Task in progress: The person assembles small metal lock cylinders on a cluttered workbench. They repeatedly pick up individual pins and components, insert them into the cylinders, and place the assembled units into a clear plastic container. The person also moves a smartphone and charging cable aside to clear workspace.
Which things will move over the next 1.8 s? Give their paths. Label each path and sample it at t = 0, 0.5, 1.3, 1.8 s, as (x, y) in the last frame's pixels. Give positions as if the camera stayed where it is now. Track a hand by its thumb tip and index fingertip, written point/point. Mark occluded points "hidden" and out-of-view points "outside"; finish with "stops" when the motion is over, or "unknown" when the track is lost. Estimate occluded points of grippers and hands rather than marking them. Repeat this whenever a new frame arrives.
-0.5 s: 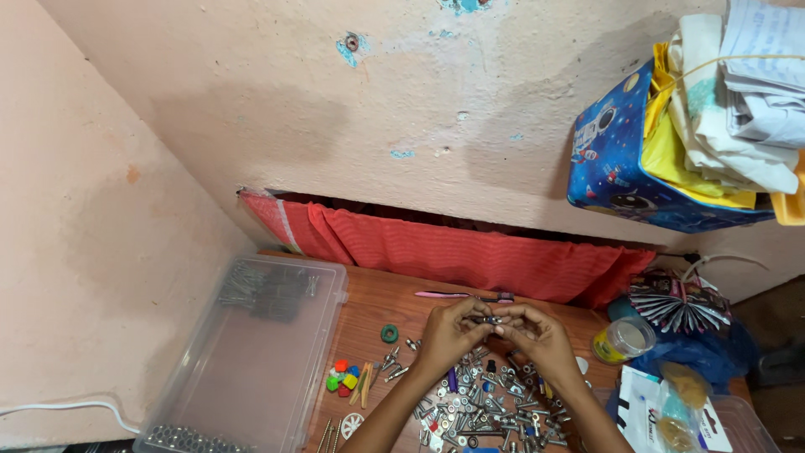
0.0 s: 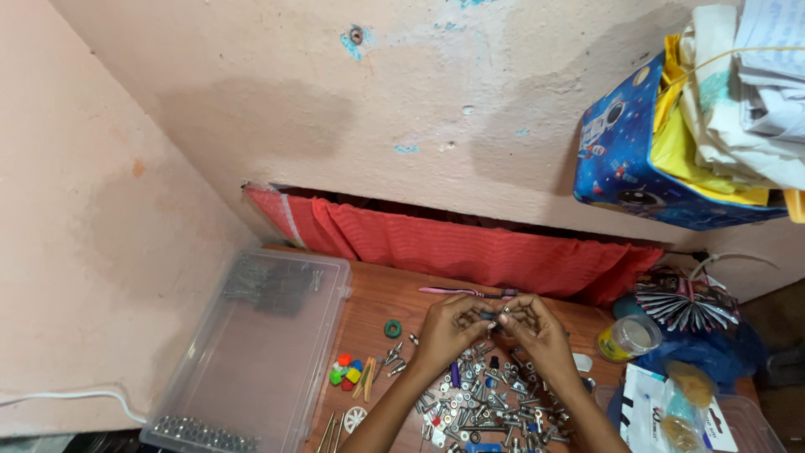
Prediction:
small dark metal lock cylinder: (492, 316) (445, 394) outside outside
left hand: (490, 326)/(490, 310) (434, 398)/(438, 381) outside/(391, 448) outside/(397, 447)
right hand: (502, 321)/(504, 312) (453, 420)/(447, 393) outside outside/(406, 444)

